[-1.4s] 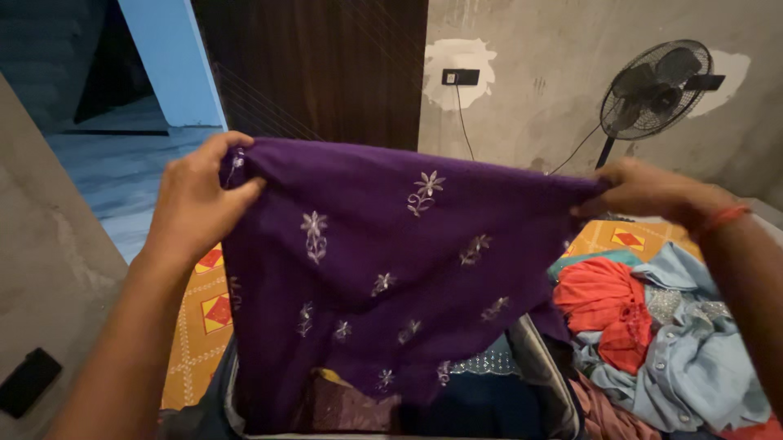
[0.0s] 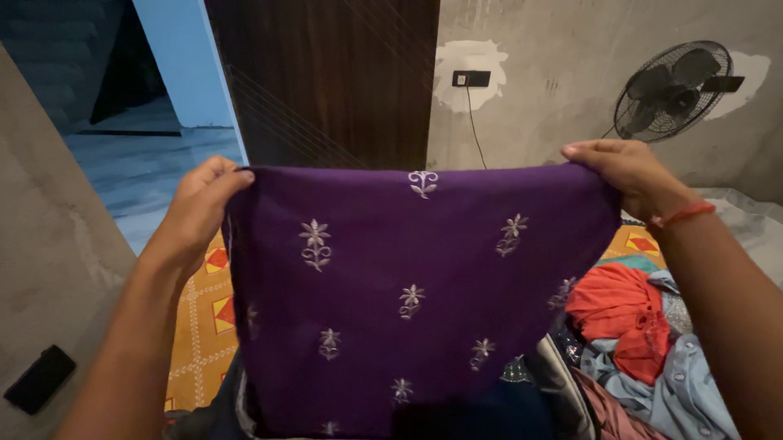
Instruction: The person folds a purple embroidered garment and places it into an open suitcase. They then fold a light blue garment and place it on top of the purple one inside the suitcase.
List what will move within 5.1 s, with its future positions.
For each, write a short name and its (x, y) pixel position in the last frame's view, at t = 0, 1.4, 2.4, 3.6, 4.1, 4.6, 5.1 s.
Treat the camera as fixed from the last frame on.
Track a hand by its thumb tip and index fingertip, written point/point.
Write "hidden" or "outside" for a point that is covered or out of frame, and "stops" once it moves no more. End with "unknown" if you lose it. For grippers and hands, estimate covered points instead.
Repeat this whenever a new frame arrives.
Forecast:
purple embroidered garment: (410, 293) (447, 319) (490, 328) (437, 212) (411, 289) (405, 325) (398, 326)
left hand: (248, 171)/(250, 182) (302, 253)/(284, 283) (375, 347)/(361, 384) (247, 71)/(276, 83) (229, 186)/(245, 186) (250, 247)/(249, 247) (221, 258)/(230, 241)
right hand: (571, 152)/(567, 154) (575, 170)/(569, 149) (580, 181)/(572, 161) (662, 87)/(670, 70) (582, 154)/(579, 149) (536, 205)/(539, 196) (539, 217)/(552, 215)

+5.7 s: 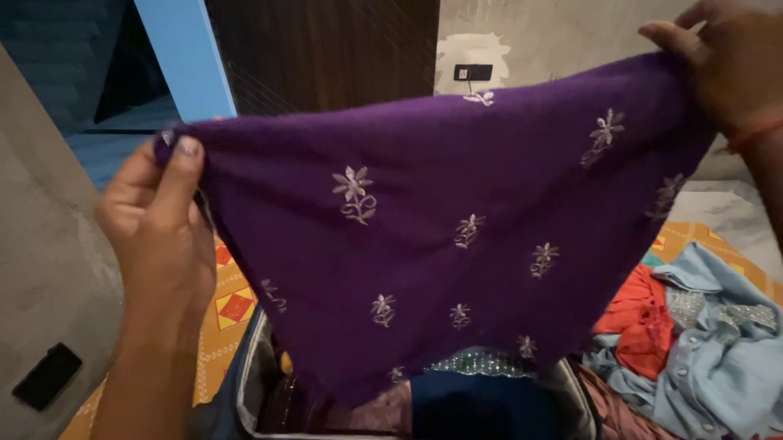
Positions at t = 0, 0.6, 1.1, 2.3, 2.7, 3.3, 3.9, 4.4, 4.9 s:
purple embroidered garment: (434, 226) (408, 311) (399, 324) (409, 323) (464, 337) (462, 337) (443, 344) (417, 355) (431, 350)
left hand: (194, 146)/(204, 143) (232, 221)/(230, 205) (221, 228)/(216, 216) (216, 294)/(233, 274) (392, 357)/(351, 282) (385, 304)/(378, 304) (368, 242)/(382, 272) (359, 237)/(384, 268) (376, 242)/(411, 266)
right hand: (651, 33)/(678, 34) (576, 175)/(578, 196) (565, 284)/(549, 266) (541, 179)/(535, 180) (520, 186)/(516, 189) (528, 191)/(524, 192) (536, 263)/(544, 263) (424, 400)/(439, 390) (398, 408)/(449, 359)

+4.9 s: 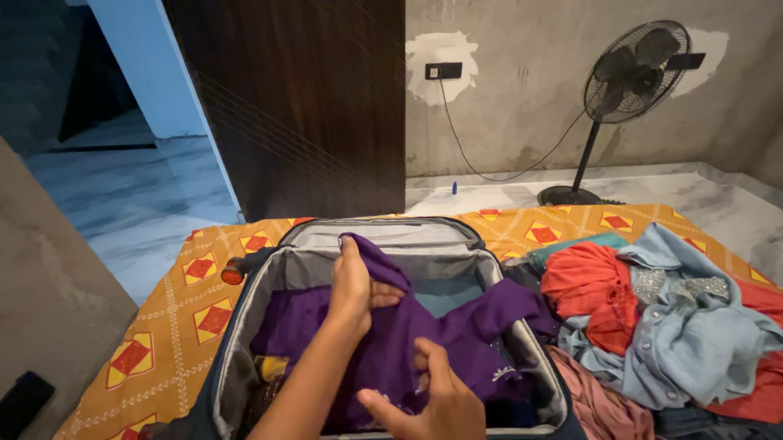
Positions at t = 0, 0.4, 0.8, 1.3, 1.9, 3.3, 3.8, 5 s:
purple embroidered garment: (404, 336) (383, 316) (376, 247) (349, 179) (399, 305) (503, 265) (422, 227) (453, 341)
left hand: (344, 236)/(381, 257) (293, 199)/(335, 213) (243, 115)/(299, 126) outside (352, 176)/(366, 193) (406, 344)/(406, 332) (282, 229)/(280, 237) (383, 306)/(374, 292)
right hand: (371, 392)/(420, 342) (443, 279)/(448, 268) (436, 140)/(445, 137) (446, 74)/(430, 78) (446, 261)/(460, 207) (518, 125)/(513, 122) (585, 103)/(577, 112) (548, 292)/(574, 272)

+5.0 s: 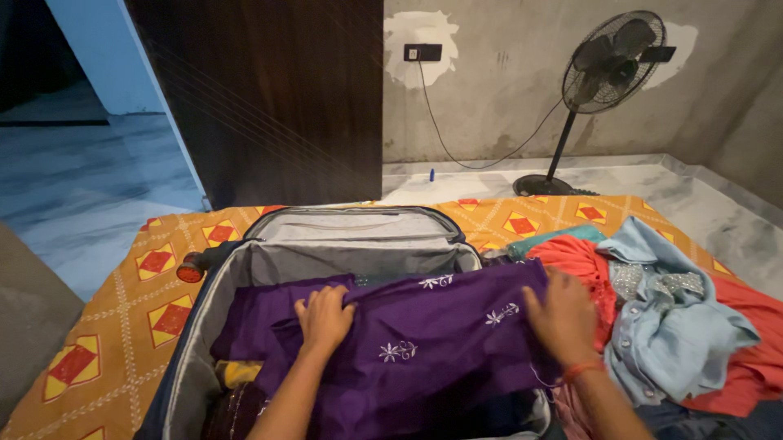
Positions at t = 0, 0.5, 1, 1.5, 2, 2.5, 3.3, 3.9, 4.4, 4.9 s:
purple embroidered garment: (428, 342) (416, 356) (403, 357) (404, 363) (411, 356) (407, 362) (431, 355) (418, 345) (423, 337) (419, 355)
left hand: (354, 306)/(345, 291) (322, 317)/(302, 308) outside/(267, 411) (280, 385)/(263, 374) (279, 352)/(263, 331) (294, 391)/(275, 358) (305, 341)/(333, 357) (345, 392)/(319, 351) (298, 370)/(301, 361) (297, 358)/(307, 343)
right hand: (526, 290)/(552, 269) (464, 359)/(474, 315) (465, 357)/(474, 318) (467, 359)/(477, 326) (358, 428)/(341, 361) (350, 408)/(320, 371) (360, 369)/(363, 346) (432, 280)/(421, 278) (471, 267)/(445, 269) (501, 313)/(491, 312)

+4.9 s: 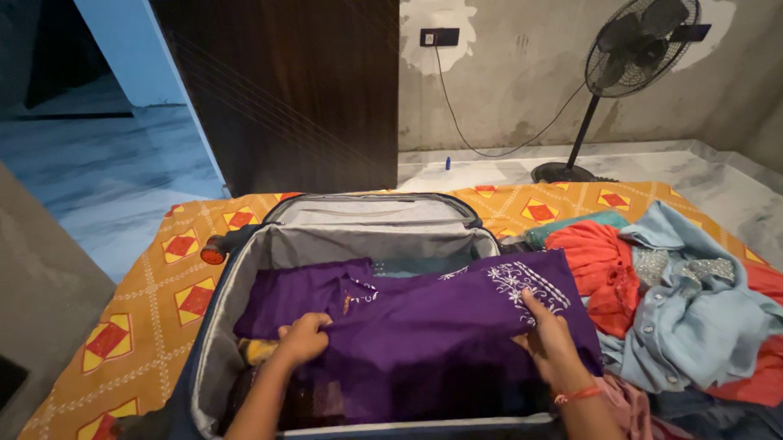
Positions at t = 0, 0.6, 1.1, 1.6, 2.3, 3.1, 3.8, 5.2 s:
purple embroidered garment: (440, 336) (442, 335) (433, 336) (437, 335) (444, 331) (472, 312) (455, 288) (457, 330)
left hand: (321, 337)/(330, 323) (326, 321)/(324, 305) (332, 318)/(332, 299) (359, 328)/(335, 310) (364, 345)/(338, 299) (417, 326)/(408, 263) (374, 293)/(380, 278) (387, 391)/(405, 375)
right hand: (525, 295)/(514, 295) (526, 305)/(530, 299) (542, 310)/(572, 279) (522, 306)/(547, 306) (522, 304)/(517, 317) (536, 295)/(538, 294) (558, 266)/(552, 244) (592, 356)/(580, 333)

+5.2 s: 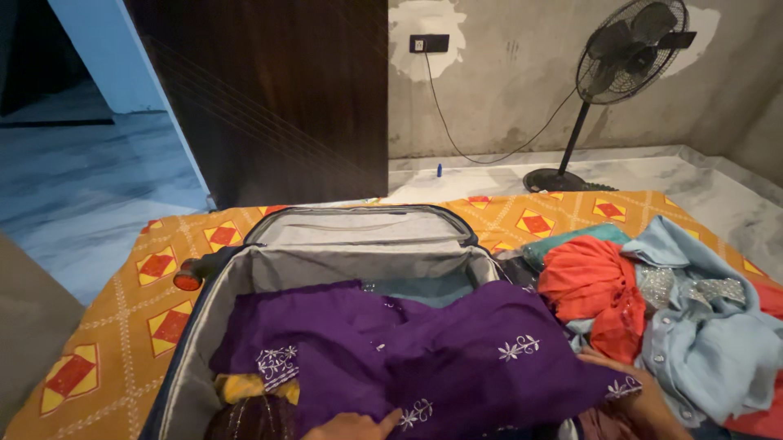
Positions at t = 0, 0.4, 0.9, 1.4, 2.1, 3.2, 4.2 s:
left hand: (377, 434)/(396, 414) (315, 347)/(301, 356) (318, 342)/(303, 355) (327, 353)/(298, 368) (265, 325)/(275, 321) (353, 307)/(357, 287) (382, 383)/(354, 314)
right hand: (598, 388)/(584, 362) (639, 330)/(622, 316) (562, 308)/(552, 299) (345, 336)/(362, 323) (356, 338)/(349, 339) (390, 311)/(347, 339) (488, 352)/(476, 339)

